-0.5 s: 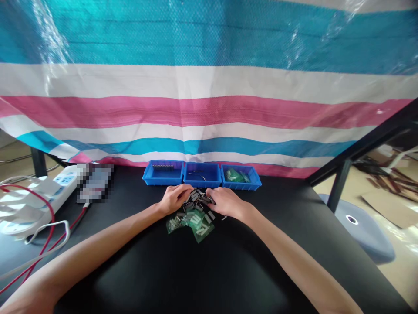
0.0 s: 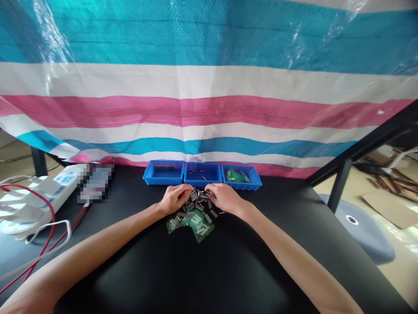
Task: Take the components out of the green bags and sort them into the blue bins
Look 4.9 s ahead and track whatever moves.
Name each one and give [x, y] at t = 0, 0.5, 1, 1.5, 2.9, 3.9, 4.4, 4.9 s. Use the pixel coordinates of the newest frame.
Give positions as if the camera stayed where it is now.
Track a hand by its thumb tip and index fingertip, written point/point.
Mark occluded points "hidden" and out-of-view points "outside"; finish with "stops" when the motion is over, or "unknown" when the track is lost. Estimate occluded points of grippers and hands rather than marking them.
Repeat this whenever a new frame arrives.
right hand: [211, 196]/[207, 194] [227, 209]/[224, 211] [216, 212]/[217, 212] [202, 194]/[198, 191] [202, 193]/[200, 193] [199, 195]/[197, 194] [205, 194]/[203, 187] [206, 196]/[205, 187]

